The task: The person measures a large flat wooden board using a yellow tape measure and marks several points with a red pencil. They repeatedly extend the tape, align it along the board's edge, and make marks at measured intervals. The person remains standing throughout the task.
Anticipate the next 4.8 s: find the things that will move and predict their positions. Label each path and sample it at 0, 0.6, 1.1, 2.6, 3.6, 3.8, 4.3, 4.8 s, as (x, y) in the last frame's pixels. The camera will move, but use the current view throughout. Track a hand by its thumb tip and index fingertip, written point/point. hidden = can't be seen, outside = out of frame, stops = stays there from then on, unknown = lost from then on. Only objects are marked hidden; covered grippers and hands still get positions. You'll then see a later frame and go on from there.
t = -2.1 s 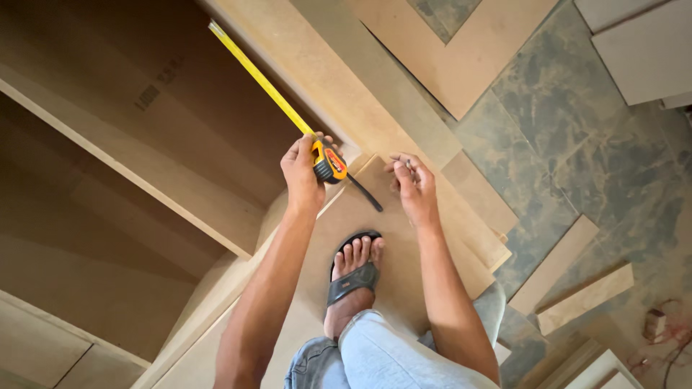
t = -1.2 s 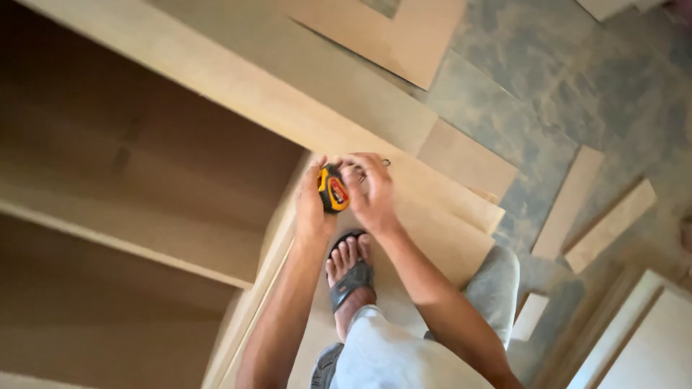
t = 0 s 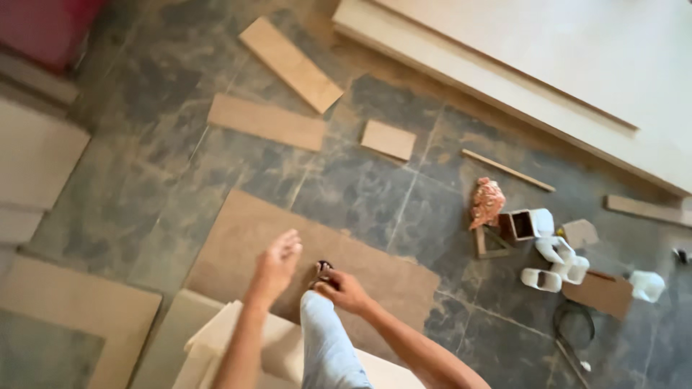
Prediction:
yellow tape measure: (323, 283) (323, 289) (375, 307) (543, 262) (374, 42) (348, 49) (340, 24) (338, 18)
left hand: (296, 246)/(292, 233) (309, 282)/(315, 281) (325, 255)/(325, 251) (535, 301)/(525, 299) (374, 71)/(372, 72) (342, 65)/(348, 63) (284, 127)/(290, 124) (274, 135)/(281, 133)
right hand: (319, 286)/(319, 279) (320, 287)/(326, 280) (376, 306)/(380, 294) (533, 244)/(522, 239) (373, 43)/(366, 45) (346, 49)/(337, 52) (340, 28)/(335, 20) (338, 22)/(332, 11)

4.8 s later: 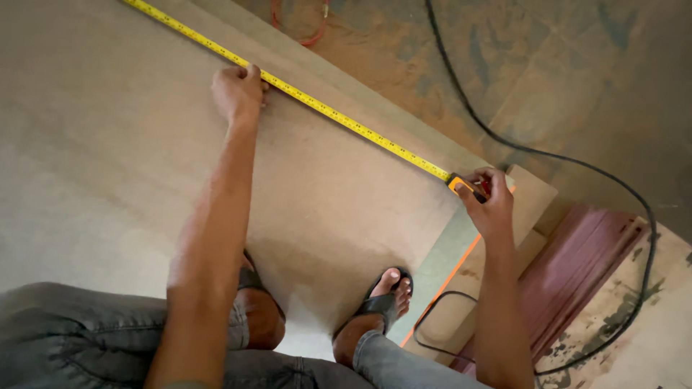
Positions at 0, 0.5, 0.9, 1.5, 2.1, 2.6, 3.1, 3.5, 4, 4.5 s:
yellow tape measure: (466, 187) (460, 187) (473, 199) (490, 195) (487, 194) (481, 194) (474, 188) (478, 190) (485, 191) (493, 196)
red pencil: (486, 187) (478, 185) (494, 196) (509, 196) (507, 193) (503, 191) hidden hidden hidden hidden
left hand: (254, 64)/(263, 80) (246, 67)/(253, 82) (267, 97)/(262, 115) (394, 177)/(404, 153) (393, 175)/(401, 151) (390, 182)/(405, 157) (404, 188)/(423, 165) (405, 188)/(426, 165) (407, 186)/(428, 164) (398, 180)/(405, 154)
right hand: (460, 187)/(479, 175) (451, 183)/(472, 170) (468, 195)/(493, 177) (484, 188)/(506, 174) (482, 186)/(504, 174) (481, 185)/(493, 187) (483, 171)/(491, 183) (496, 177)/(497, 187) (501, 178)/(501, 191) (508, 180)/(510, 192)

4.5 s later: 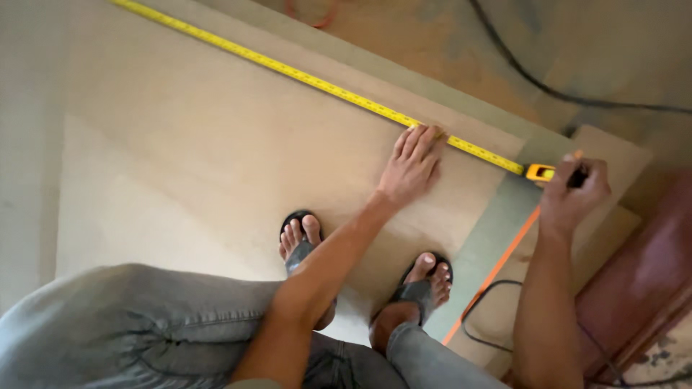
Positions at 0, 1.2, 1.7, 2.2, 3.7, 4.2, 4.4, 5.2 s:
yellow tape measure: (548, 174) (539, 186) (520, 179) (510, 169) (519, 164) stops
red pencil: hidden hidden hidden (551, 170) (505, 169) (506, 171) (508, 172) (521, 165)
left hand: (436, 162)/(443, 134) (426, 170)/(437, 145) (430, 175)/(445, 151) (434, 181)/(454, 156) stops
right hand: (569, 155)/(572, 169) (558, 172)/(560, 185) (538, 163)/(538, 178) (546, 161)/(544, 155) (498, 156)/(502, 147) (498, 163)/(503, 149) (500, 163)/(505, 150) (513, 157)/(518, 144)

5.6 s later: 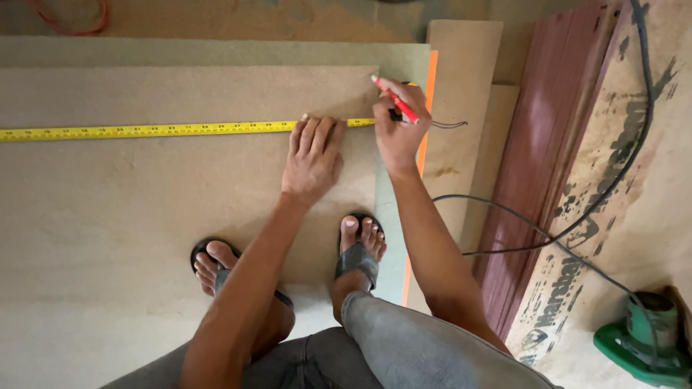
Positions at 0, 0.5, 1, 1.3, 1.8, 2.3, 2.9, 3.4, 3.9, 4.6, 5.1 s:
yellow tape measure: (404, 99) (404, 99) (404, 101) (403, 99) (397, 103) (412, 101) (426, 104) (422, 109) (421, 110) (416, 102) (417, 100)
red pencil: (398, 102) (387, 107) (400, 107) (404, 109) (420, 94) (436, 89) (458, 93) (457, 94) (454, 96) (443, 91) (447, 86)
left hand: (335, 154)/(340, 121) (336, 155)/(341, 121) (336, 155)/(339, 121) (337, 156)/(342, 122) (332, 156)/(336, 125) (347, 154)/(349, 120) (328, 127)/(330, 136) (234, 113)/(261, 120) (234, 111)/(259, 119) (229, 111)/(246, 136) (323, 136)/(318, 107)
right hand: (386, 100)/(384, 82) (372, 104)/(366, 93) (386, 104)/(381, 94) (387, 108)/(380, 99) (405, 88)/(407, 62) (404, 96)/(430, 68) (429, 102)/(440, 90) (428, 103)/(439, 92) (426, 107)/(439, 98) (418, 100)/(430, 89) (418, 96)/(433, 83)

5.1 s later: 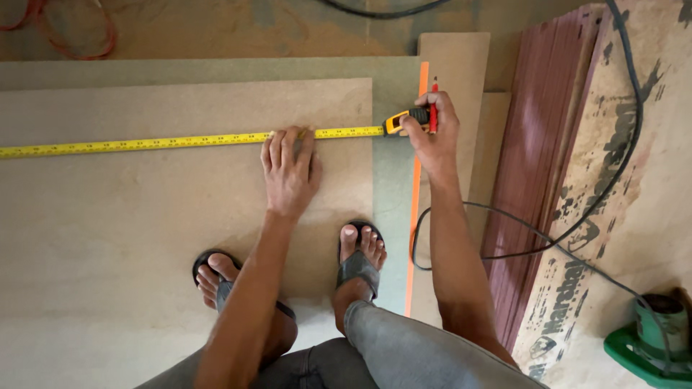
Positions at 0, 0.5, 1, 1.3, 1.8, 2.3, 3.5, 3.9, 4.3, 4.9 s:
yellow tape measure: (405, 121) (401, 116) (389, 111) (389, 110) (387, 110) (396, 108) stops
red pencil: (434, 108) (428, 104) (413, 97) (409, 96) (412, 106) (385, 126) (387, 127) (385, 124) (382, 129) (383, 129)
left hand: (316, 156)/(311, 129) (323, 158)/(321, 129) (326, 161)/(325, 129) stops
right hand: (406, 118)/(420, 106) (402, 110)/(413, 102) (388, 101)/(400, 90) (386, 94)/(400, 83) (401, 100)/(406, 78) (374, 122)/(369, 115) (368, 126)/(365, 118) stops

